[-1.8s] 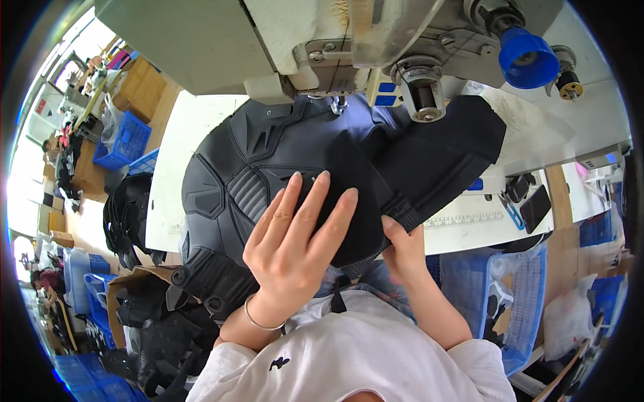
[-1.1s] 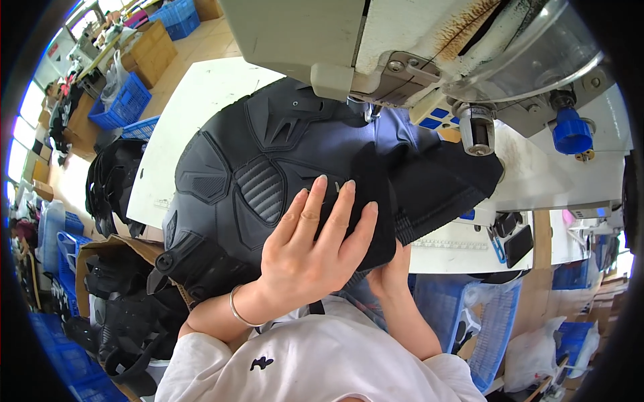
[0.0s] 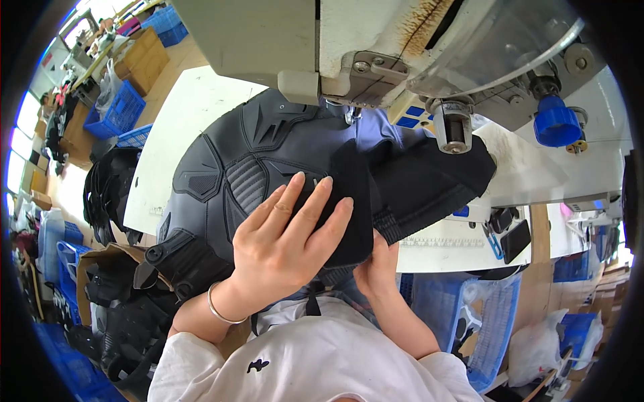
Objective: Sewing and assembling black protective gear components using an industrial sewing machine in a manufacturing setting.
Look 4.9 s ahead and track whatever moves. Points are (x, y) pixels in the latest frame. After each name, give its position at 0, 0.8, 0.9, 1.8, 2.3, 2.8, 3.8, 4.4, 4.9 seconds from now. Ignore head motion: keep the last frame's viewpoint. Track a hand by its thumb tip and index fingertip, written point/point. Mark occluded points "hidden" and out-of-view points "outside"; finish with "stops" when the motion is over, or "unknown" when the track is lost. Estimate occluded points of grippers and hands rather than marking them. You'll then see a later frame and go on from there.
black armored protective vest: (312, 179) (311, 175) (311, 176) (315, 169) (310, 165) (308, 155) (313, 152) (310, 135) (80, 338)
left hand: (322, 225)/(339, 201) (327, 218)/(342, 197) (327, 218)/(341, 197) (315, 184)/(320, 157) (317, 199)/(339, 177) (318, 195)/(334, 180) (288, 166)/(314, 156) (247, 178)/(243, 149) unknown
right hand: (370, 226)/(371, 206) (376, 223)/(373, 202) (379, 221)/(371, 203) (370, 208)/(372, 185) (360, 211)/(367, 186) (353, 209)/(343, 191) (328, 197)/(332, 175) (286, 246)/(288, 219) (257, 283)/(249, 275)

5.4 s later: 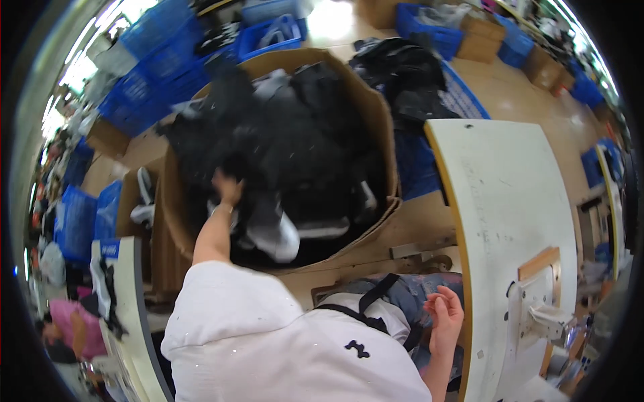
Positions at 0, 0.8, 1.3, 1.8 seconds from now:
black armored protective vest: (404, 78) (404, 72) (419, 67) (576, 105)
left hand: (224, 182)/(217, 175) (406, 113)/(389, 97) (425, 84)/(422, 87) (533, 93)/(534, 101)
right hand: (437, 296)/(437, 286) (470, 293)/(469, 286) (468, 288)/(468, 280) (473, 283)/(476, 275)

